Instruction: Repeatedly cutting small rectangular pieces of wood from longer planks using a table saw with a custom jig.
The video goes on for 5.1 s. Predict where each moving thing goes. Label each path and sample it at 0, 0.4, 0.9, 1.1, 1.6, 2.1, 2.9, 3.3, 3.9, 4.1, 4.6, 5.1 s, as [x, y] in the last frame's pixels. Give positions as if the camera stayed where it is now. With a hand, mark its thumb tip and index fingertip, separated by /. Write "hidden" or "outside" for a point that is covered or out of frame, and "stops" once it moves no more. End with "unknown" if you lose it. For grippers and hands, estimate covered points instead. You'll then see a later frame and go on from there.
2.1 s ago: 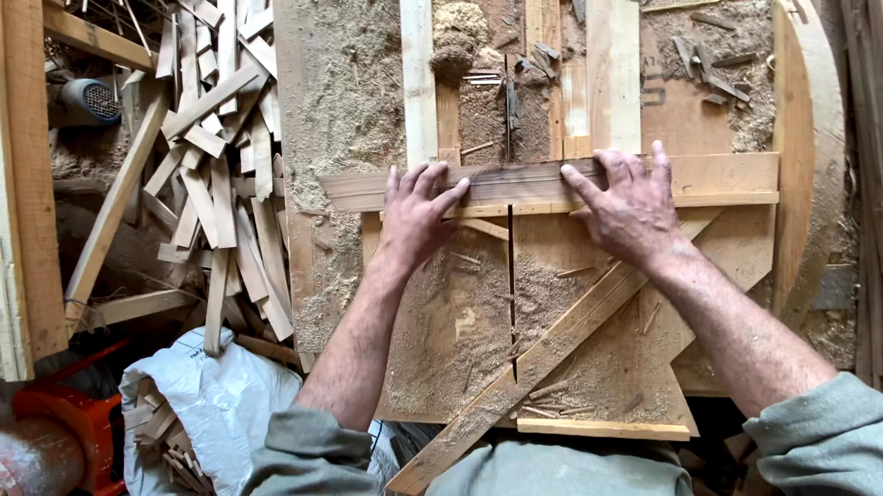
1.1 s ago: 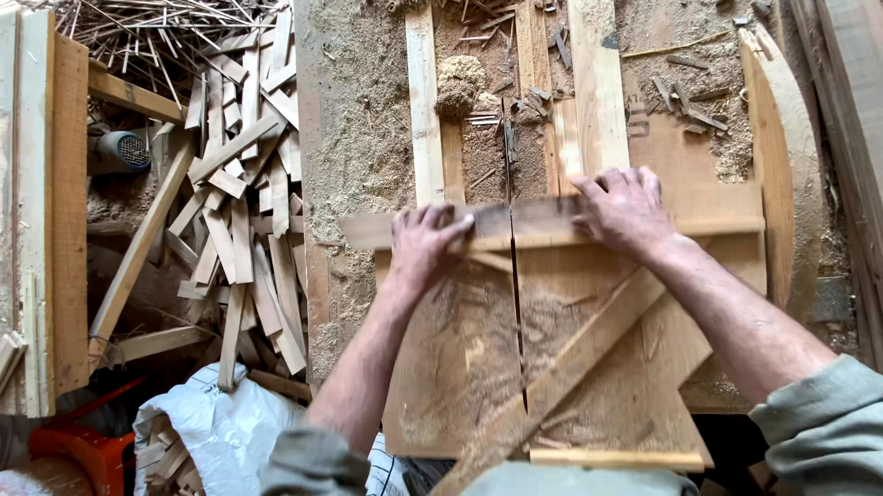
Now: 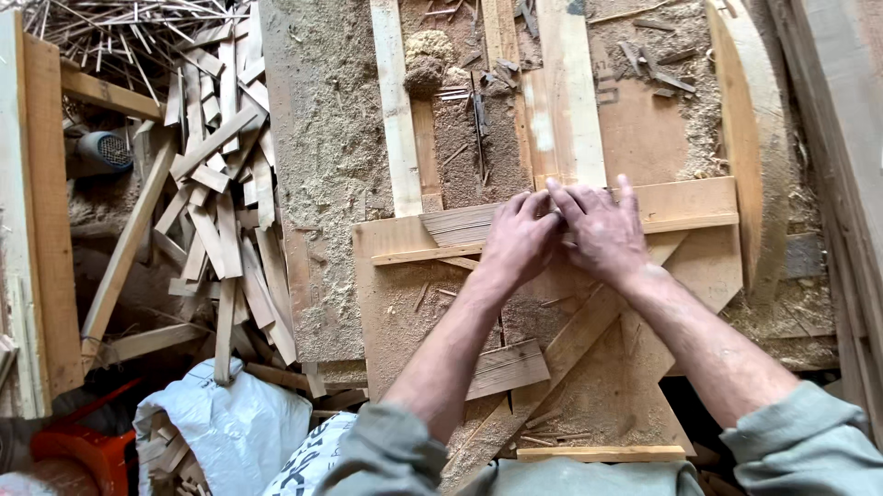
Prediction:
wooden crosscut sled jig: [544, 320] [536, 288] [529, 227] [525, 212] [543, 304] [543, 304] [543, 304] [543, 304] [543, 304] [543, 304] [543, 304] [547, 292]
short dark wooden plank: [490, 220] [494, 195] [475, 133] [442, 119] [460, 212] [638, 377] hidden hidden hidden hidden hidden hidden
medium grey-brown wooden plank: hidden hidden hidden hidden hidden outside outside outside [330, 258] [325, 237] [335, 229] [345, 220]
small dark-stained cut wood piece: hidden hidden [526, 125] [522, 106] [507, 317] [505, 380] stops
left hand: [552, 249]/[553, 223] [444, 235]/[450, 215] [437, 167]/[442, 150] [437, 162]/[442, 146] [449, 227]/[435, 198] [595, 350]/[591, 325] [581, 373]/[580, 357] [597, 353]/[597, 336] [319, 254]/[321, 266] [317, 241]/[320, 252] [442, 252]/[428, 202] [456, 245]/[469, 197]
right hand: [564, 252]/[549, 188] [552, 216]/[539, 177] [550, 148]/[533, 114] [543, 142]/[531, 110] [542, 304]/[534, 294] [665, 359]/[652, 353] [873, 338]/outside [846, 349]/[841, 318] [517, 246]/[525, 229] [499, 234]/[492, 214] [501, 244]/[490, 216] [561, 221]/[565, 209]

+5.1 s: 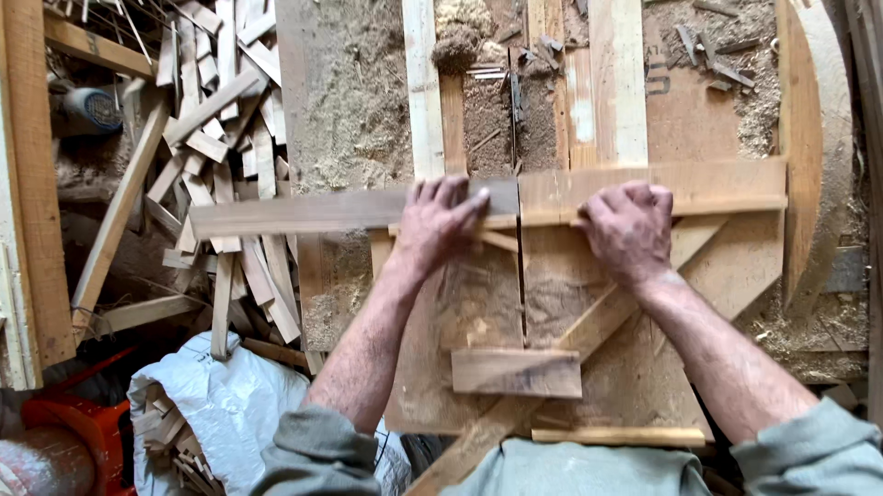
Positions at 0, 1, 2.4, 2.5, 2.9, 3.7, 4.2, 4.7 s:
wooden crosscut sled jig: [566, 296] [566, 304] [559, 263] [559, 241] [564, 217] [570, 319] stops
medium grey-brown wooden plank: [356, 211] [363, 220] [450, 170] [449, 150] [404, 125] [407, 228] [517, 214] [499, 220]
small grey cut wood piece: hidden hidden hidden hidden [567, 105] [505, 400] stops
left hand: [470, 240]/[488, 191] [484, 248]/[491, 206] [452, 211]/[465, 163] [449, 190]/[462, 145] [450, 163]/[462, 117] [468, 245]/[476, 215] [582, 228]/[592, 205] [562, 239]/[567, 209]
right hand: [583, 220]/[589, 209] [595, 237]/[595, 222] [582, 186]/[575, 144] [584, 165]/[578, 123] [584, 142]/[577, 100] [611, 340]/[611, 333] [650, 335]/[645, 324] [599, 253]/[605, 185]

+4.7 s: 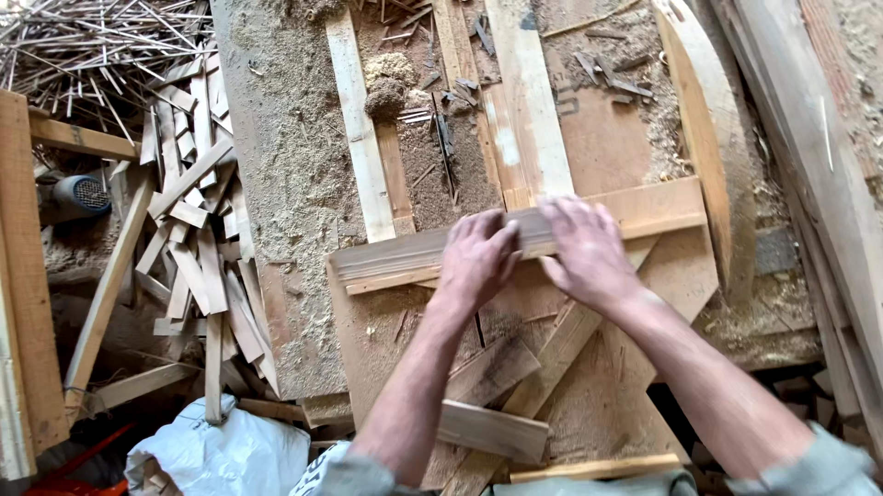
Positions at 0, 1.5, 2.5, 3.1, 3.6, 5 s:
wooden crosscut sled jig: [521, 331] [513, 289] [525, 342] [525, 342] [530, 337] [529, 350]
medium grey-brown wooden plank: [444, 248] [439, 206] [414, 261] [524, 229] [522, 241] hidden
long pale tapered plank: [825, 152] [825, 152] [825, 152] [825, 152] [825, 152] outside
small light-brown cut wood piece: hidden hidden [506, 371] [527, 414] stops
left hand: [514, 258]/[514, 229] [406, 256]/[407, 211] [409, 277]/[412, 257] [509, 252]/[513, 238] [438, 412]/[438, 390] [437, 320]/[421, 286]
right hand: [548, 266]/[540, 202] [525, 217]/[502, 179] [519, 352]/[511, 342] [556, 290]/[556, 262] [536, 266]/[523, 223] outside

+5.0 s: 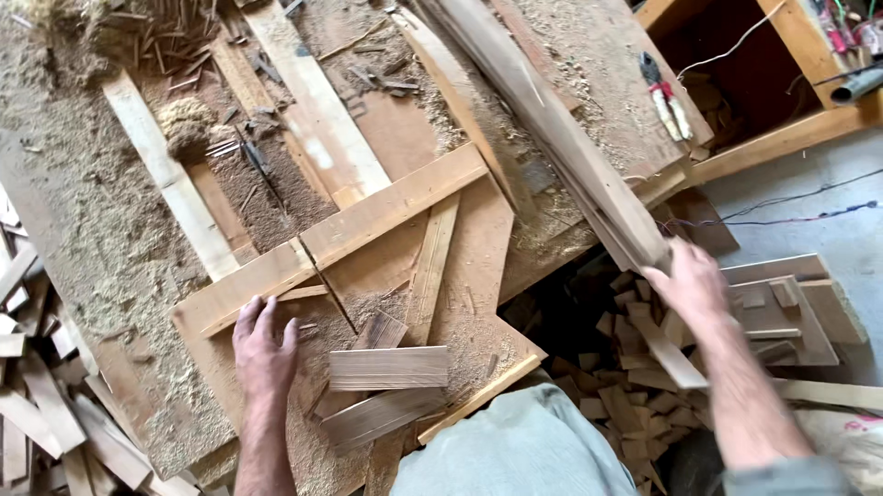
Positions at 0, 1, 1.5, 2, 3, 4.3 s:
long pale tapered plank: [559, 131] [405, 164] [457, 313] [343, 371] [69, 384] [90, 372]
left hand: [297, 322]/[271, 297] [375, 207]/[414, 163] [378, 427]/[327, 358] [322, 445]/[292, 379] [109, 399]/[83, 358] [291, 298]/[276, 255]
right hand: [642, 277]/[668, 250] [480, 375]/[458, 369] [523, 264]/[497, 256] [532, 203]/[539, 182] [323, 254]/[329, 253] [387, 238]/[379, 224]

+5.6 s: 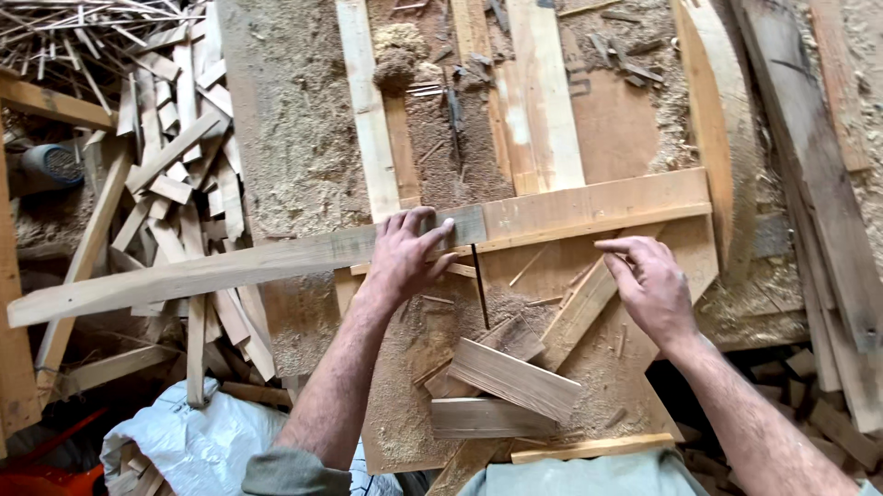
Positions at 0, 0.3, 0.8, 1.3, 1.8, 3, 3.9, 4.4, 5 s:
wooden crosscut sled jig: [524, 314] [524, 314] [524, 314] [515, 276] [510, 212] [520, 313] [509, 223] [523, 318] [523, 318]
long pale tapered plank: [255, 266] [314, 251] [335, 247] [318, 212] [307, 150] [377, 241] [319, 159] [317, 253] [421, 236]
small cut wood piece with knot hole: hidden hidden hidden hidden [505, 104] [517, 430] stops
small pale cut wood piece: hidden hidden hidden hidden hidden hidden [505, 115] [519, 236] [498, 371]
left hand: [452, 260]/[453, 226] [532, 244]/[531, 212] [542, 242]/[540, 219] [405, 234]/[410, 191] [398, 173]/[405, 139] [529, 235]/[526, 214] [395, 182]/[402, 143] [414, 261]/[417, 230] [526, 238]/[526, 221]
right hand: [607, 259]/[599, 248] [658, 278]/[652, 267] [545, 252]/[532, 183] [522, 200]/[508, 161] [514, 142]/[500, 104] [546, 253]/[538, 204] [518, 149]/[502, 106] [535, 237]/[534, 223] [567, 271]/[566, 240]

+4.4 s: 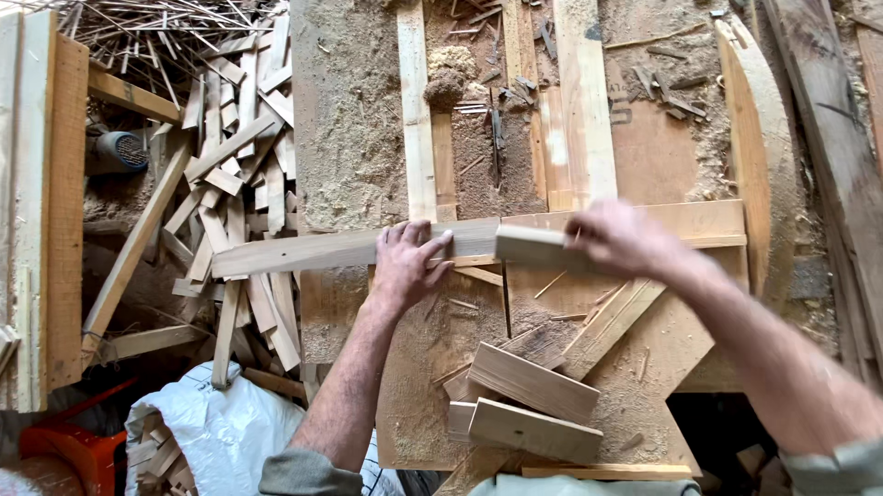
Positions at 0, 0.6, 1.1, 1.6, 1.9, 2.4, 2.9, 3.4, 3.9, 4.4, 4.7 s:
wooden crosscut sled jig: [549, 328] [549, 328] [542, 316] [537, 233] [545, 283] [547, 334] [547, 334] [540, 304] [538, 233] [547, 330] [547, 330]
long pale tapered plank: [356, 248] [454, 243] [442, 231] [406, 152] [400, 201] [463, 244] [499, 241] [497, 208] [469, 141] [453, 239] [523, 291]
small pale cut wood piece: [552, 249] [519, 379] stops
small pale cut wood piece: hidden hidden hidden [543, 132] [548, 186] [515, 410] stops
small pale cut wood piece: hidden hidden hidden hidden hidden hidden hidden hidden [540, 128] [546, 298] [547, 419]
left hand: [446, 266]/[452, 236] [558, 255]/[559, 239] [455, 266]/[456, 224] [444, 190]/[454, 148] [449, 231]/[458, 189] [524, 260]/[525, 236] [569, 257]/[566, 239] [439, 253]/[444, 214] [443, 186]/[445, 146] [438, 250]/[434, 227] [496, 302]/[493, 285]
right hand: [567, 253]/[567, 240] [596, 291]/[598, 260] [562, 248]/[551, 205] [555, 162]/[547, 121] [559, 197]/[562, 166] [552, 372]/[555, 361] [577, 281]/[576, 222] [565, 231]/[553, 191] [555, 162]/[548, 119] [576, 297]/[567, 277] [580, 364]/[603, 307]

